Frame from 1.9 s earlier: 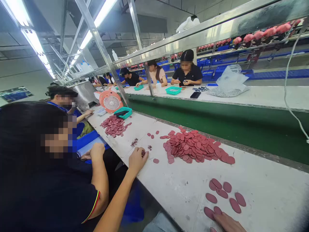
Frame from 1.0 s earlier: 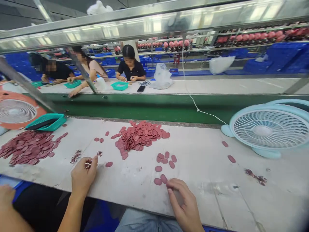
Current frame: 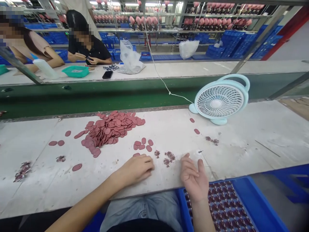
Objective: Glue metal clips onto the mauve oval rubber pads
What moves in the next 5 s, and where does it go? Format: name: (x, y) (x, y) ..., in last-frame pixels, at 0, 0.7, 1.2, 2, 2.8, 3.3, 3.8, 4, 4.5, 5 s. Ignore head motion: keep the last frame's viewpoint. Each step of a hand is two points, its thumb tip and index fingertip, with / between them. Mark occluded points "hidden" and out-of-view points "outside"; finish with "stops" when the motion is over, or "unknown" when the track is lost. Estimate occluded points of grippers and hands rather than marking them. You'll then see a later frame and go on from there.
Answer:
translucent glue bottle: (194, 156) (178, 171) (176, 173) (179, 183) (163, 188) (165, 191) (173, 197) (174, 197) (196, 170) (185, 157)
mauve oval rubber pad: hidden (147, 175) (149, 179) (153, 186) (151, 190) (152, 191) (152, 190) (152, 190) (148, 188) (139, 184)
left hand: (150, 172)/(152, 171) (158, 177)/(155, 174) (156, 189)/(162, 181) (150, 188)/(154, 180) (149, 191)/(154, 183) (149, 191)/(155, 184) (150, 192)/(155, 184) (149, 191)/(154, 183) (146, 190)/(151, 181) (137, 184)/(142, 177)
right hand: (198, 159)/(192, 154) (188, 165)/(177, 163) (188, 171)/(175, 168) (189, 187)/(180, 175) (168, 194)/(170, 183) (169, 195)/(169, 185) (173, 201)/(167, 180) (178, 203)/(172, 189) (201, 169)/(191, 163) (182, 165)/(181, 157)

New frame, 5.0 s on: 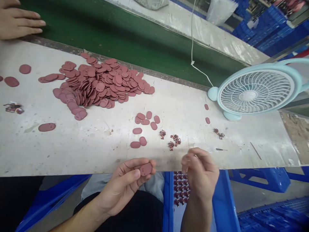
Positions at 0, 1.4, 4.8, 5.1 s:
mauve oval rubber pad: (145, 169) (159, 179) hidden hidden
mauve oval rubber pad: (135, 144) (135, 144) (133, 173) (150, 184)
small metal clip: (175, 137) (164, 178) hidden hidden
left hand: (143, 170)/(148, 161) (156, 184)/(156, 179) (151, 173)/(148, 167) (159, 186)/(160, 176)
right hand: (196, 155)/(197, 147) (163, 184)/(163, 177) (220, 195)/(194, 186) (220, 149)/(210, 143)

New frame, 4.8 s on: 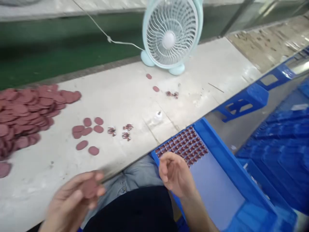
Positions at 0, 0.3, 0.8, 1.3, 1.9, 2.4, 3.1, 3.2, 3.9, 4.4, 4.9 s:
translucent glue bottle: (154, 120) (155, 119) (148, 162) (144, 169) (143, 184) (139, 187) (142, 188) (149, 175) (156, 119) stops
mauve oval rubber pad: (89, 188) (101, 191) (99, 179) (91, 187) (85, 191) (84, 191) (89, 189) (88, 190) (78, 182) (71, 188) (79, 189)
small metal clip: (126, 136) (126, 136) (126, 136) (126, 136) (126, 136) (126, 136) (126, 136) (126, 136) (126, 136) (126, 158) (115, 174)
left hand: (84, 184)/(90, 176) (98, 190)/(101, 178) (97, 175)/(106, 169) (97, 194)/(103, 169) (88, 193)/(105, 176) (88, 192)/(106, 176) (90, 191)/(107, 175) (89, 190)/(104, 174) (79, 187)/(83, 171) (77, 191)/(79, 175) (87, 197)/(81, 183)
right hand: (176, 153)/(157, 159) (161, 111)/(145, 113) (129, 170)/(124, 161) (112, 185)/(116, 164) (101, 198)/(110, 174) (94, 204)/(105, 178) (95, 204)/(105, 180) (109, 187)/(112, 170) (122, 146)/(112, 140) (107, 168)/(98, 168) (96, 188)/(86, 187)

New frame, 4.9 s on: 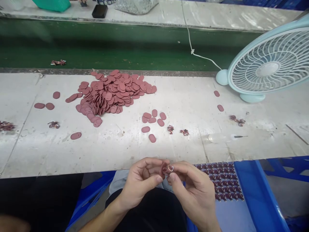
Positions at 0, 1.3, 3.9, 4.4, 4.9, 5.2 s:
mauve oval rubber pad: (152, 138) (152, 138) (142, 146) hidden hidden hidden
small metal clip: (62, 63) (62, 63) (62, 63) (125, 52) (140, 56) (177, 96)
small metal clip: (55, 63) (55, 63) (55, 63) (118, 51) (153, 78) (174, 95)
left hand: (162, 178)/(161, 164) (163, 175)/(162, 176) (141, 153)/(143, 144) (132, 156)/(139, 149) (128, 154)/(137, 149) (132, 154)/(138, 149)

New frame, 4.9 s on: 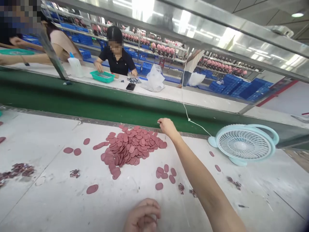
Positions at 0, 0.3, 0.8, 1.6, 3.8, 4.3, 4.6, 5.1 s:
translucent glue bottle: (234, 216) (234, 216) (234, 216) (236, 212) hidden outside outside (228, 207)
mauve oval rubber pad: hidden hidden (158, 218) outside outside outside outside outside
small metal clip: (159, 122) (186, 157) (191, 174) (202, 209) stops
small metal clip: (171, 144) (185, 158) (185, 174) (187, 204) stops
left hand: (154, 223)/(160, 215) (156, 223)/(160, 215) (153, 218)/(154, 209) outside/(183, 228) outside outside outside outside
right hand: (157, 126)/(158, 123) (184, 156)/(183, 155) (187, 203)/(179, 191) (240, 207)/(230, 202) unknown

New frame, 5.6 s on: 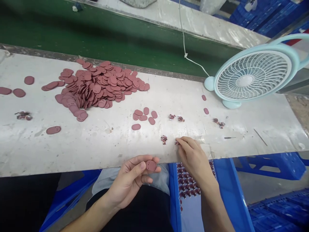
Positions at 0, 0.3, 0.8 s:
mauve oval rubber pad: (151, 166) (153, 167) (160, 169)
small metal clip: (177, 142) (177, 169) (165, 167)
left hand: (148, 162)/(153, 158) (151, 167)/(154, 160) (156, 172)/(156, 170)
right hand: (181, 147)/(175, 140) (174, 167)/(175, 162) (164, 174)/(162, 166)

